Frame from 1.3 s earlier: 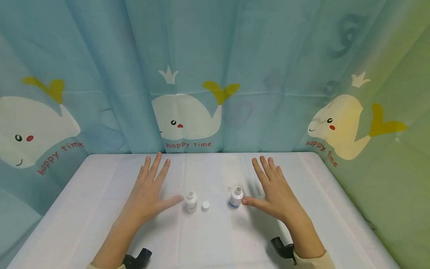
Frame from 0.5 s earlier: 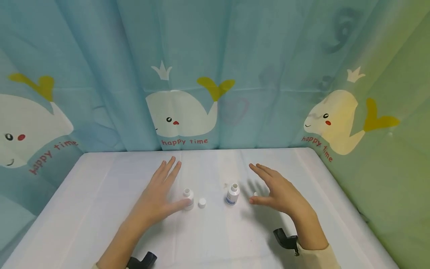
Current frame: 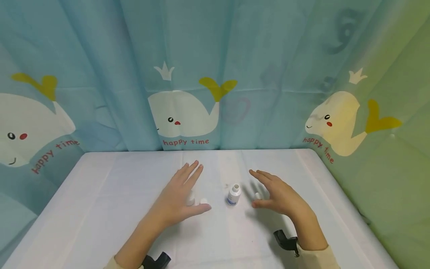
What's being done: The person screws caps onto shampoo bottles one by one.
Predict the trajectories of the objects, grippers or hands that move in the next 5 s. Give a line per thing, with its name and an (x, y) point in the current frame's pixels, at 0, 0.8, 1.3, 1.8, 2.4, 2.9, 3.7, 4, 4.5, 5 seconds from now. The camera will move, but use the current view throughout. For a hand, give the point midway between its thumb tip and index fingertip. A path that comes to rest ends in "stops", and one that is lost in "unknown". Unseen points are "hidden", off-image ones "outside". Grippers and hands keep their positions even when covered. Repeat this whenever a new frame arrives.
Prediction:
left hand: (205, 186) (217, 187) (224, 188) (230, 191) (235, 192) (237, 192) (236, 195) (237, 196) (237, 201) (234, 201)
right hand: (251, 189) (251, 191) (251, 193) (252, 195) (253, 198) (253, 200) (253, 202) (254, 204) (254, 200) (250, 196)

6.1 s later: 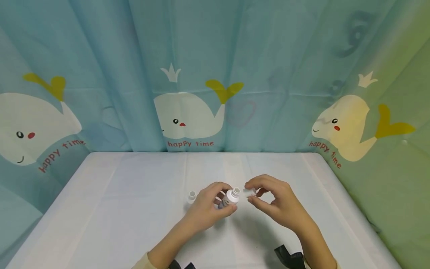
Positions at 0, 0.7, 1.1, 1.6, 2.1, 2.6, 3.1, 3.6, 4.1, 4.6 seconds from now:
small white screw cap: (249, 192) (245, 194) (243, 195) stops
right hand: (248, 195) (243, 196) (242, 197) (241, 197) (243, 200) (241, 200) stops

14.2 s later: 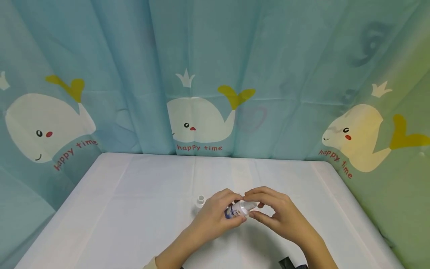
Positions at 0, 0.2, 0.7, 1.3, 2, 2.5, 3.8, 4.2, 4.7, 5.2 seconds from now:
white bottle with blue label: (236, 211) (236, 211) (237, 212) (236, 212) (238, 211) (240, 207) (256, 205) (258, 207) stops
small white screw cap: (251, 205) (252, 207) (252, 207) (251, 206) (252, 204) (252, 201) (256, 194) (260, 196) (262, 198) (262, 200)
left hand: (245, 212) (246, 212) (247, 213) (247, 213) (247, 212) (249, 209) (258, 202) (261, 204) (262, 206) (259, 203)
right hand: (247, 208) (248, 210) (248, 211) (248, 211) (247, 207) (252, 206) (258, 203) (261, 205) (262, 207) (269, 200)

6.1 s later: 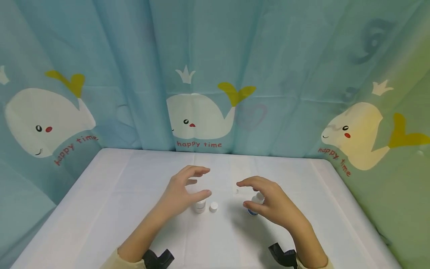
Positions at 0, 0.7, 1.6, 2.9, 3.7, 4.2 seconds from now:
plain white bottle: (200, 205) (200, 205) (200, 200) (212, 192) (213, 201) (214, 202)
small white screw cap: (214, 207) (214, 207) (214, 208) (232, 193) (230, 193) (228, 194)
left hand: (210, 182) (204, 195) (204, 201) (214, 196) (218, 203) (219, 204)
right hand: (240, 196) (214, 202) (211, 214) (231, 196) (228, 196) (227, 195)

